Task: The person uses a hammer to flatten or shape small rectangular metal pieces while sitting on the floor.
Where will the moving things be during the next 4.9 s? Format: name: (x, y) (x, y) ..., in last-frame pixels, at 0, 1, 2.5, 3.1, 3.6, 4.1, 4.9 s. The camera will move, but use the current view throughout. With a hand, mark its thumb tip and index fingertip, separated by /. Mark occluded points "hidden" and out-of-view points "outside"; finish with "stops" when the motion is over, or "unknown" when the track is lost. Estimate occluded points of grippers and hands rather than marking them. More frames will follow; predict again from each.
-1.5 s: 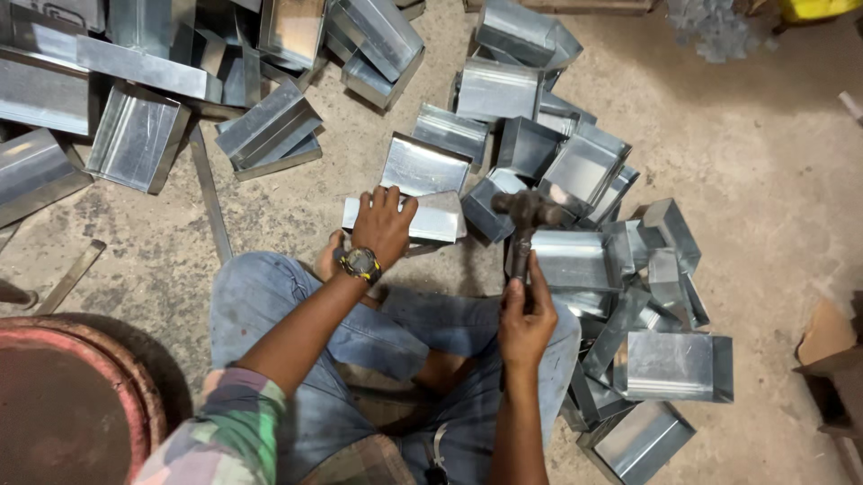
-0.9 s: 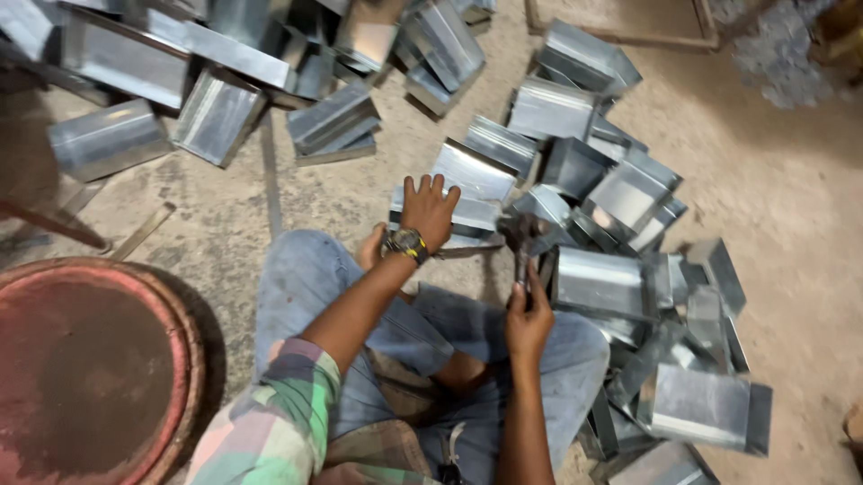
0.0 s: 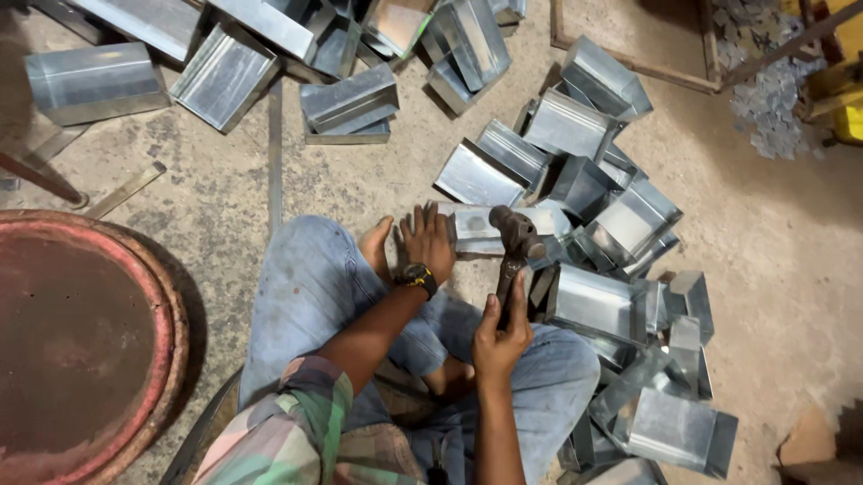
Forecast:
ball-peen hammer: (512, 256) (600, 258) (537, 274) (522, 268) (521, 261) (515, 267) (520, 270)
galvanized sheet metal tray: (496, 226) (466, 216) (447, 223) outside hidden hidden hidden
galvanized sheet metal tray: (480, 178) (480, 178) (480, 178) (480, 178) (483, 183) (491, 156) (469, 228)
left hand: (448, 242)/(438, 214) (469, 204)/(472, 195) (452, 223)/(430, 210) outside (478, 165)/(486, 152) (469, 129)/(473, 126) (437, 194)/(434, 194)
right hand: (495, 290)/(518, 266) (567, 304)/(606, 277) (525, 294)/(541, 279) (512, 289)/(529, 273) (505, 295)/(520, 278) (507, 291)/(522, 274) (513, 290)/(527, 275)

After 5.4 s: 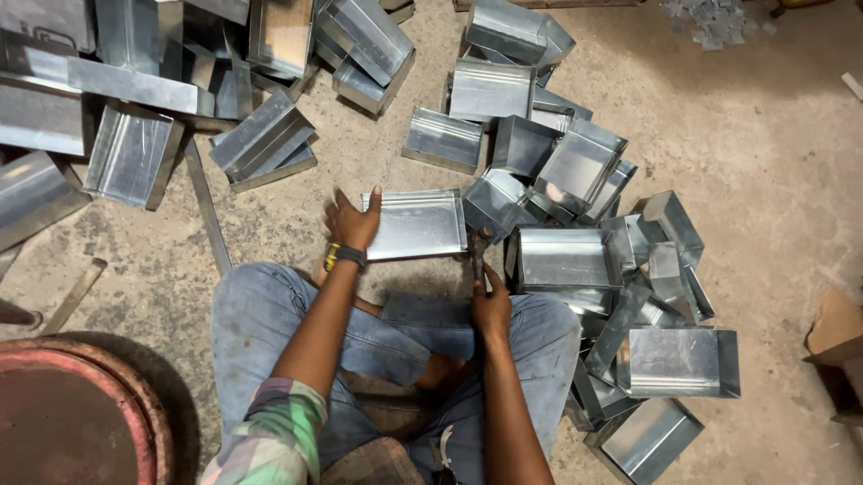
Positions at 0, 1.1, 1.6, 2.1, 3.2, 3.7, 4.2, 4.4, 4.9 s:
ball-peen hammer: (479, 256) (572, 244) (524, 225) (507, 231) (483, 231) (584, 287) (484, 237) (508, 231) (508, 232)
galvanized sheet metal tray: (413, 224) (416, 202) (416, 222) (415, 231) (410, 195) (412, 228) (408, 232) (412, 233) (406, 228)
left hand: (381, 191)/(349, 184) (427, 200)/(405, 162) (428, 233)/(405, 185) (418, 199)/(405, 194) (421, 208)/(397, 158) (421, 249)/(400, 192) (423, 253)/(401, 196) (422, 251)/(401, 196) (408, 198)/(400, 196)
right hand: (475, 280)/(485, 258) (532, 293)/(563, 271) (508, 281)/(530, 255) (500, 271)/(514, 252) (485, 270)/(495, 245) (532, 322)/(555, 303) (485, 281)/(500, 254) (492, 281)/(515, 251) (501, 273)/(518, 252)

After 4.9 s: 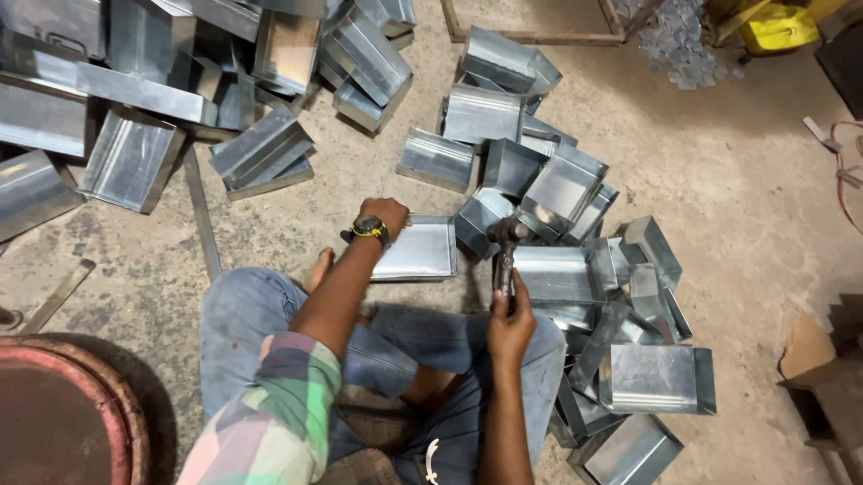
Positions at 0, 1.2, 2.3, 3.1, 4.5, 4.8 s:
ball-peen hammer: (506, 253) (506, 256) (478, 246) (441, 247) (496, 266) (509, 247)
galvanized sheet metal tray: (407, 248) (411, 240) (405, 233) (422, 236) (419, 241) (415, 236)
left hand: (409, 220)/(402, 218) (417, 251)/(412, 225) (410, 240)/(406, 216) (373, 262)/(362, 232) (369, 261)/(361, 239) (366, 235)/(363, 217)
right hand: (498, 293)/(515, 273) (496, 299)/(513, 268) (478, 289)/(491, 263) (437, 289)/(455, 259) (471, 305)/(497, 281) (495, 302)/(519, 269)

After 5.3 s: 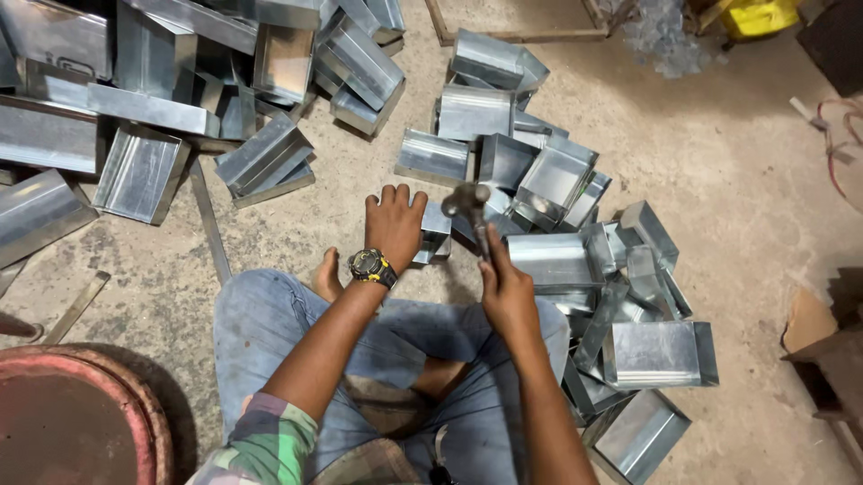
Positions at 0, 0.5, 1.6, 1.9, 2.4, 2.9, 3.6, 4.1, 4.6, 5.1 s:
ball-peen hammer: (476, 220) (485, 213) (476, 242) (457, 246) (469, 252) (498, 263) (478, 277) (465, 278) (463, 273) (467, 286)
galvanized sheet metal tray: (415, 226) (413, 227) (384, 236) (391, 242) (396, 233) (371, 114) hidden hidden hidden hidden
galvanized sheet metal tray: (483, 218) (483, 218) (483, 218) (483, 218) (483, 218) (483, 218) (483, 218) (483, 218) (483, 218) (390, 234)
left hand: (412, 219)/(417, 204) (415, 231)/(416, 199) (391, 245)/(391, 222) (399, 240)/(399, 219) (398, 252)/(394, 207) (333, 126)/(330, 136) (373, 200)/(361, 205) (373, 223)/(357, 222) (462, 231)/(460, 224) (440, 250)/(435, 249)
right hand: (480, 257)/(492, 212) (492, 259)/(498, 224) (474, 286)/(487, 256) (465, 285)/(478, 257) (468, 291)/(479, 268) (489, 285)/(503, 272) (474, 302)/(486, 284) (462, 305)/(474, 285) (460, 302)/(471, 279) (465, 310)/(476, 290)

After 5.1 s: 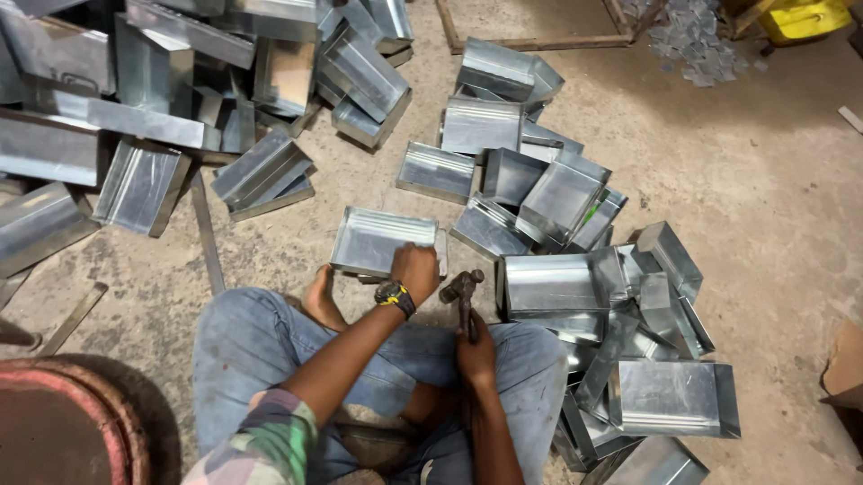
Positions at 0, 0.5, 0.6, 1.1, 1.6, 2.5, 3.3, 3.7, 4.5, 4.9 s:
ball-peen hammer: (465, 300) (494, 273) (513, 260) (480, 268) (464, 262) (498, 267) (511, 250) (484, 259) (490, 247) (508, 257)
galvanized sheet metal tray: (384, 245) (406, 242) (408, 229) (411, 229) (407, 237) (401, 260) (408, 217) (406, 237) (407, 255) (409, 235)
left hand: (437, 263)/(432, 261) (423, 238)/(402, 200) (425, 229)/(405, 191) (420, 230)/(406, 188) (417, 242)/(407, 198) (404, 236)/(402, 223) (430, 235)/(409, 188) (431, 253)/(412, 203) (406, 236)/(414, 218) (404, 223)/(409, 217)
right hand: (462, 325)/(475, 305) (484, 318)/(501, 294) (492, 312)/(516, 287) (478, 306)/(491, 283) (470, 306)/(484, 282) (494, 306)/(505, 288) (489, 300)/(510, 275) (482, 302)/(496, 277) (479, 298)/(495, 273) (499, 302)/(516, 280)

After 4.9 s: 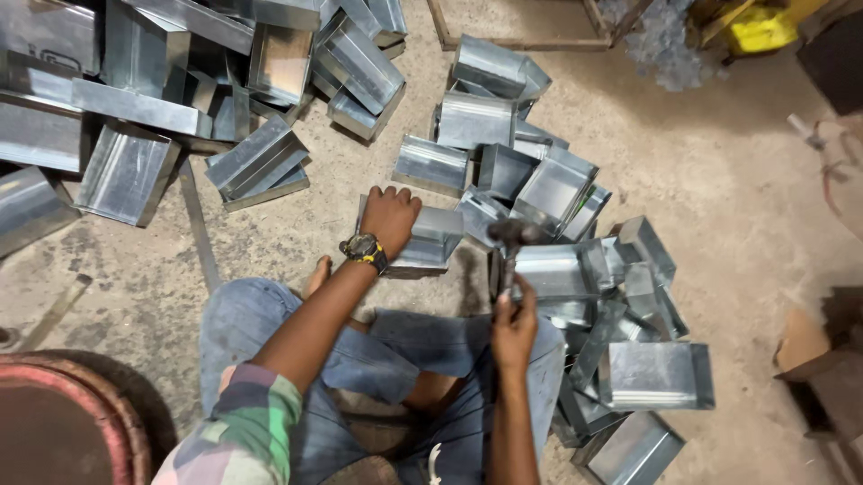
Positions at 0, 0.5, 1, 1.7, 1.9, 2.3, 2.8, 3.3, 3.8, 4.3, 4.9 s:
ball-peen hammer: (510, 252) (579, 261) (498, 242) (452, 237) (488, 233) (440, 217) (432, 237) (492, 231) (484, 221) (492, 239) (583, 235)
left hand: (405, 219)/(409, 213) (414, 246)/(412, 220) (416, 246)/(414, 219) (374, 242)/(369, 222) (377, 251)/(369, 227) (381, 252)/(371, 225) (379, 250)/(372, 226) (380, 218)/(382, 193) (411, 215)/(416, 203) (388, 217)/(382, 183) (420, 245)/(418, 219)
right hand: (502, 296)/(518, 274) (526, 275)/(524, 259) (487, 283)/(495, 262) (456, 271)/(462, 255) (470, 276)/(476, 257) (434, 274)/(446, 241) (434, 274)/(449, 252) (485, 283)/(506, 253) (491, 273)/(501, 231) (494, 286)/(505, 253) (555, 306)/(583, 273)

